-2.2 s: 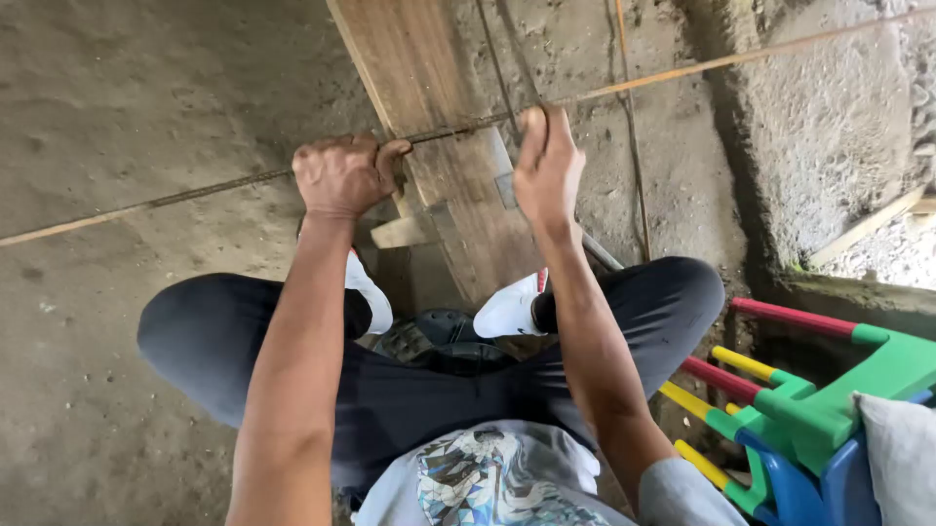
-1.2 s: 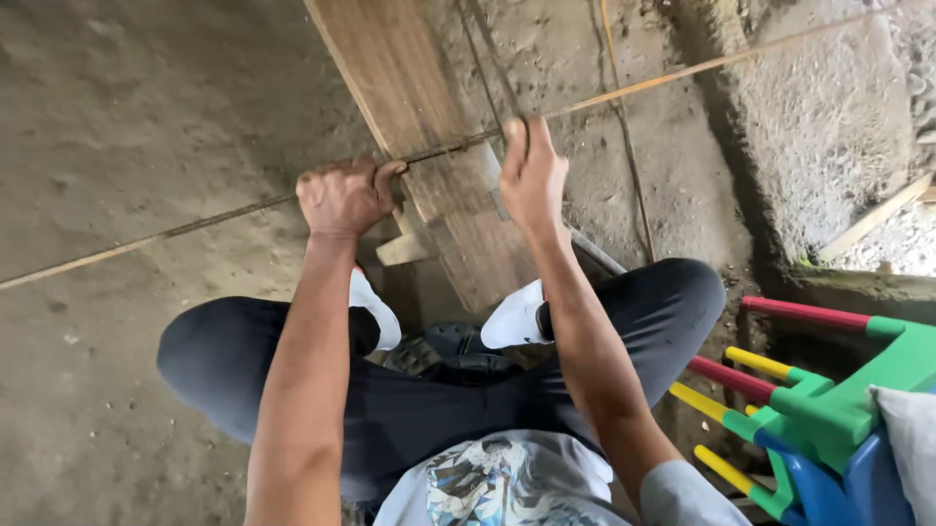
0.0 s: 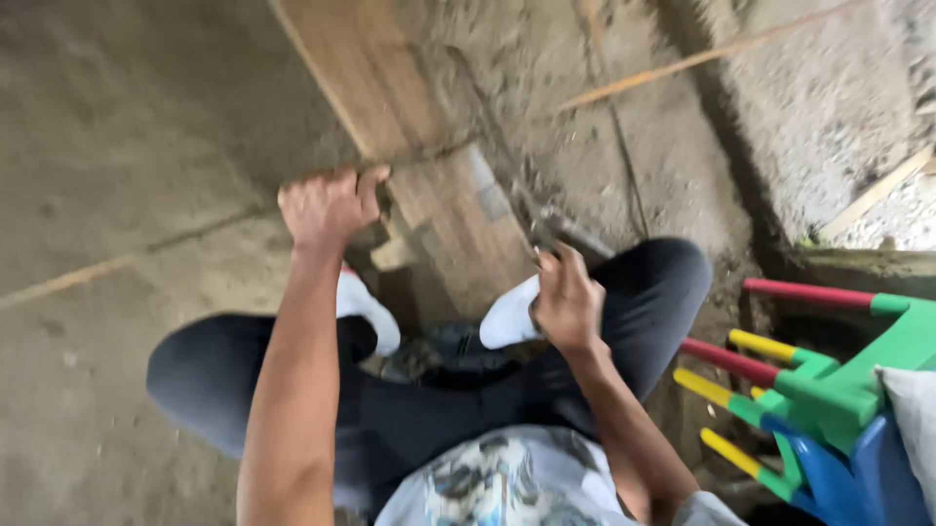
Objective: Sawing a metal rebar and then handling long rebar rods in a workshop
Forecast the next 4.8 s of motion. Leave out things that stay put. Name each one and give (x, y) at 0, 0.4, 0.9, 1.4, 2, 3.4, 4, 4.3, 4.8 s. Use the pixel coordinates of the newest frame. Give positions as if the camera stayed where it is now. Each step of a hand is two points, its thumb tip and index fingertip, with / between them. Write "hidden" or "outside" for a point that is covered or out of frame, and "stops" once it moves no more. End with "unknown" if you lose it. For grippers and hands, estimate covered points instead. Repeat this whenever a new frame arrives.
metal hacksaw: (505, 164) (486, 106) (484, 107) (490, 102) (505, 165) (498, 157) (503, 164) (485, 115) (487, 129)
right hand: (543, 261)/(544, 244) (526, 192)/(517, 184) (527, 211)/(515, 187) (527, 207)/(524, 181) (549, 268)/(546, 256) (546, 261)/(534, 251) (551, 266)/(543, 256) (527, 200)/(519, 205) (543, 225)/(530, 219)

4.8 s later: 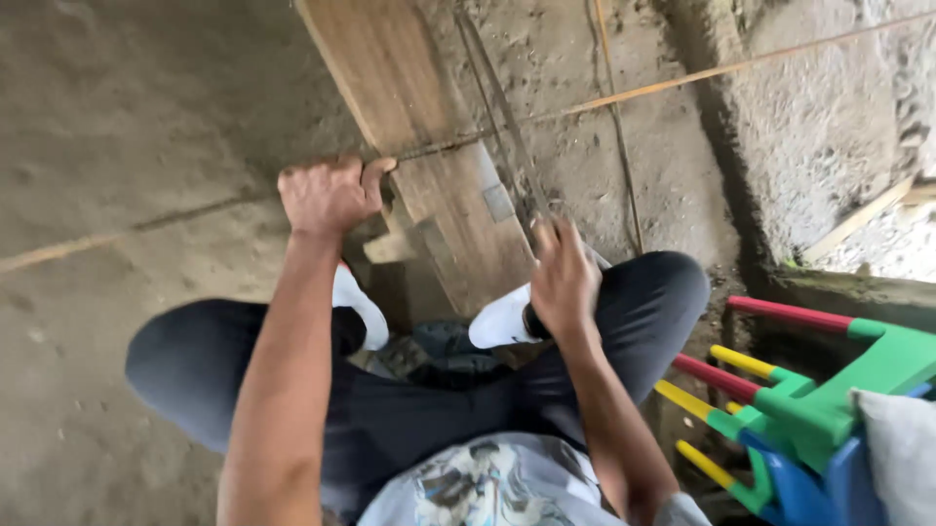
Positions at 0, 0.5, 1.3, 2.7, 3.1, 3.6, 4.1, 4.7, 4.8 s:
metal hacksaw: (506, 129) (508, 149) (492, 87) (489, 86) (491, 90) (501, 98) (493, 96) (497, 103) (502, 140)
right hand: (555, 232)/(541, 224) (536, 266)/(535, 247) (519, 134)/(506, 140) (511, 125)/(503, 133) (523, 173)/(510, 171) (548, 172)/(539, 151) (515, 146)/(510, 143) (526, 191)/(516, 168) (541, 254)/(531, 237)

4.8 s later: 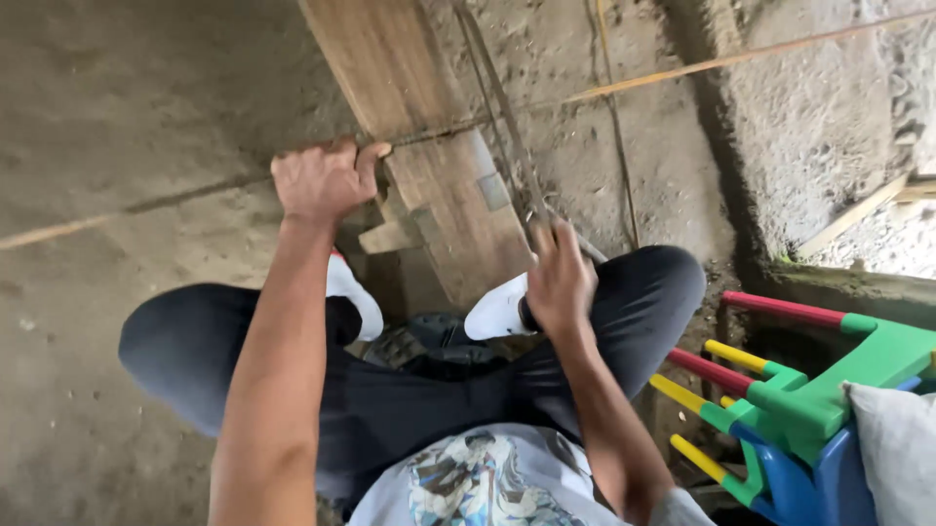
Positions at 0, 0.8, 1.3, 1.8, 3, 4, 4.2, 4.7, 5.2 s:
metal hacksaw: (503, 123) (500, 69) (494, 54) (492, 51) (509, 151) (510, 85) (525, 173) (521, 175) (501, 80)
right hand: (541, 239)/(532, 222) (530, 168)/(521, 156) (547, 145)/(529, 123) (542, 151)/(532, 131) (544, 265)/(547, 247) (532, 201)/(533, 194) (556, 275)/(559, 256) (531, 251)/(538, 233) (524, 168)/(525, 160)

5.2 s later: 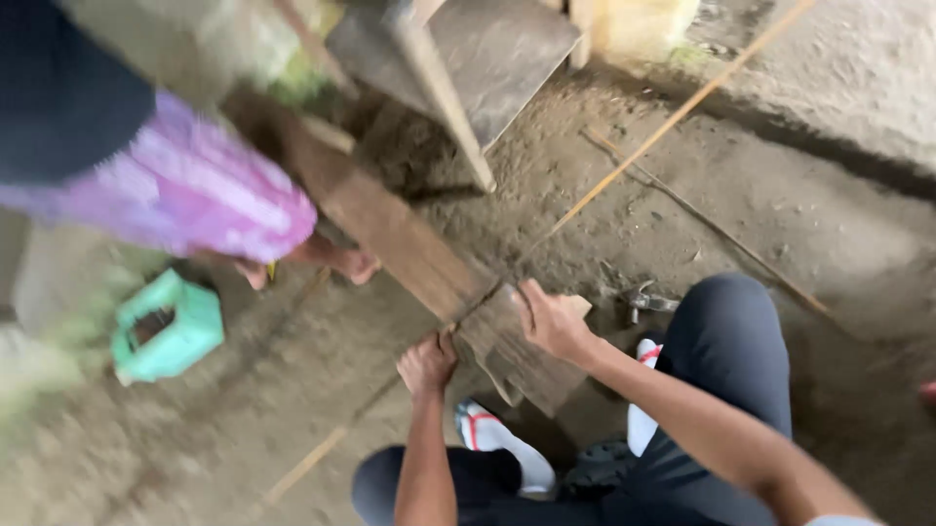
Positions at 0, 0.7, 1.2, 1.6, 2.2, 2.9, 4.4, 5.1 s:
metal hacksaw: (475, 260) (501, 258) (496, 263) (492, 261) stops

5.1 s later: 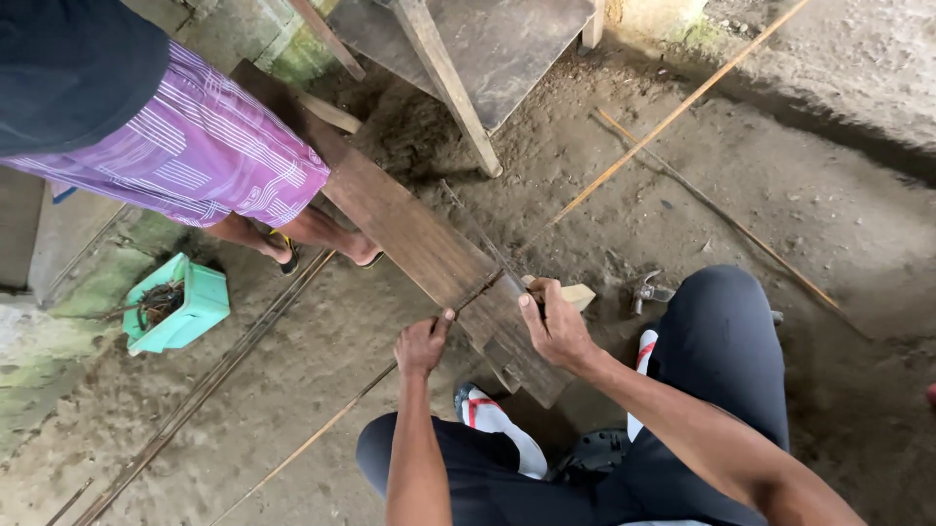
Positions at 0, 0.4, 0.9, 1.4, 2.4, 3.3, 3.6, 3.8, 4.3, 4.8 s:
left hand: (450, 313)/(443, 337) (451, 312)/(443, 337) (450, 313)/(445, 337) (448, 318)/(443, 340) (443, 322)/(441, 340) (444, 317)/(424, 349) stops
right hand: (526, 300)/(529, 288) (526, 299)/(528, 292) (523, 304)/(529, 291) (526, 305)/(531, 292) (533, 299)/(539, 292) (528, 308)/(545, 304) (528, 304)/(544, 300) (530, 305)/(547, 303) (531, 305)/(534, 311) (530, 309)/(530, 312)

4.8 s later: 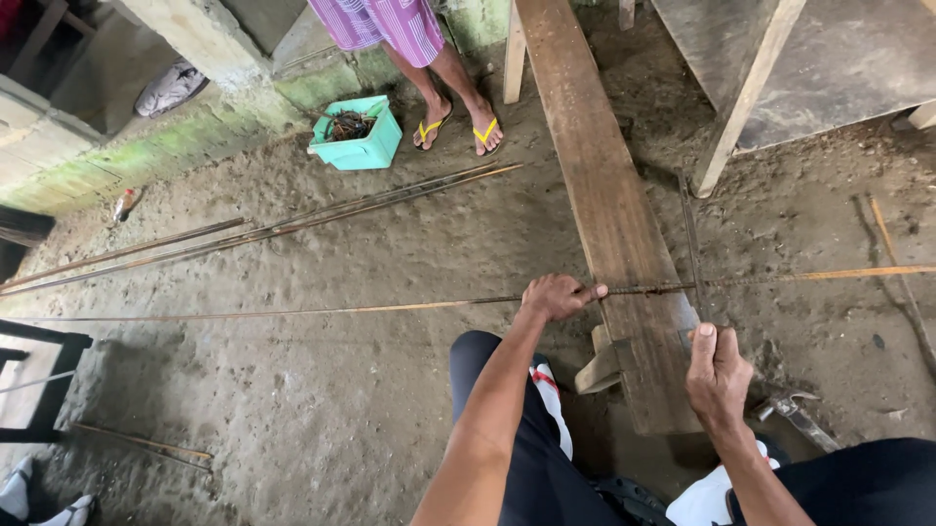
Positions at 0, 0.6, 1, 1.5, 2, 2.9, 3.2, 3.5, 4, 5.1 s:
metal hacksaw: (692, 254) (691, 252) (693, 250) (696, 258) (696, 248) (709, 300) (713, 325) (694, 239) (685, 234) (694, 286)
right hand: (703, 336)/(693, 339) (708, 331)/(695, 341) (706, 330)/(695, 341) (714, 327)/(705, 344) (700, 321)/(696, 323) (715, 392)/(714, 411) (723, 412)/(724, 437) (709, 307)/(705, 329) (711, 307)/(703, 320) (716, 383)/(728, 370)

